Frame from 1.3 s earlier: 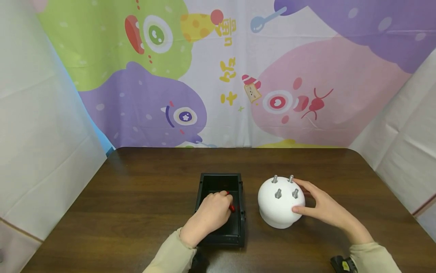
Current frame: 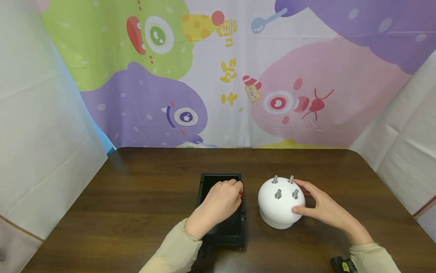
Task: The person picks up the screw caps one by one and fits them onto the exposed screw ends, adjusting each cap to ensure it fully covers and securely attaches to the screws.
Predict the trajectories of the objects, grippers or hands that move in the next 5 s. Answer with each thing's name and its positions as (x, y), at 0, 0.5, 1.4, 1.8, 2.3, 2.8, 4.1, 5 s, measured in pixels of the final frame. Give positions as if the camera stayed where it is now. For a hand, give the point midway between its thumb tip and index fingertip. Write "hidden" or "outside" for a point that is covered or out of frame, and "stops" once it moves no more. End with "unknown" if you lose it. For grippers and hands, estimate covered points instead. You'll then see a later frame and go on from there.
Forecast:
small red screw cap: (240, 195) (246, 192) (254, 186) (258, 185) (262, 183) (267, 181) (282, 177) (288, 176)
left hand: (237, 192) (241, 190) (249, 183) (254, 182) (257, 182) (262, 180) (277, 175) (281, 174)

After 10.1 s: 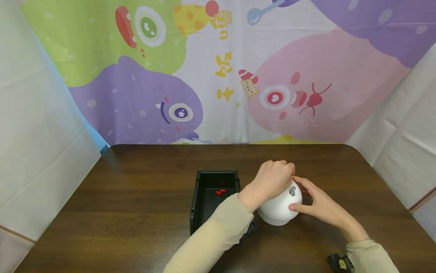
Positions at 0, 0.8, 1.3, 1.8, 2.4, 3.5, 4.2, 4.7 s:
left hand: (285, 173) (284, 171) (282, 172) (274, 173) (264, 175) (243, 173) (233, 175) (231, 183)

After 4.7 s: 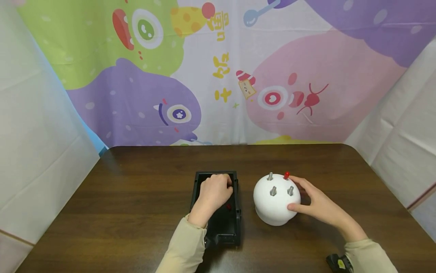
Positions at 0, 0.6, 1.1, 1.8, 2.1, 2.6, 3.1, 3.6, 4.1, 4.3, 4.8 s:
left hand: (229, 183) (227, 193) (227, 198) (226, 203) (226, 203) (226, 204) (224, 203) (224, 204) (224, 203) stops

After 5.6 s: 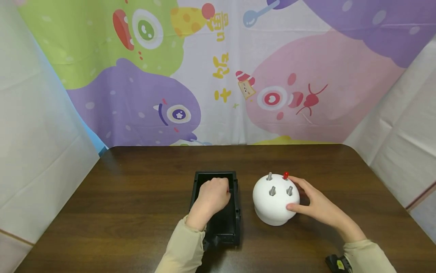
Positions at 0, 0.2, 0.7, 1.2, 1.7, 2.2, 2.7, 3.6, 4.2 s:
small red screw cap: hidden hidden hidden (242, 182) (252, 179) (258, 176) (262, 174) (267, 173) (270, 172)
left hand: (225, 191) (228, 186) (234, 182) (239, 180) (247, 175) (253, 173) (256, 171) (260, 169) (264, 168)

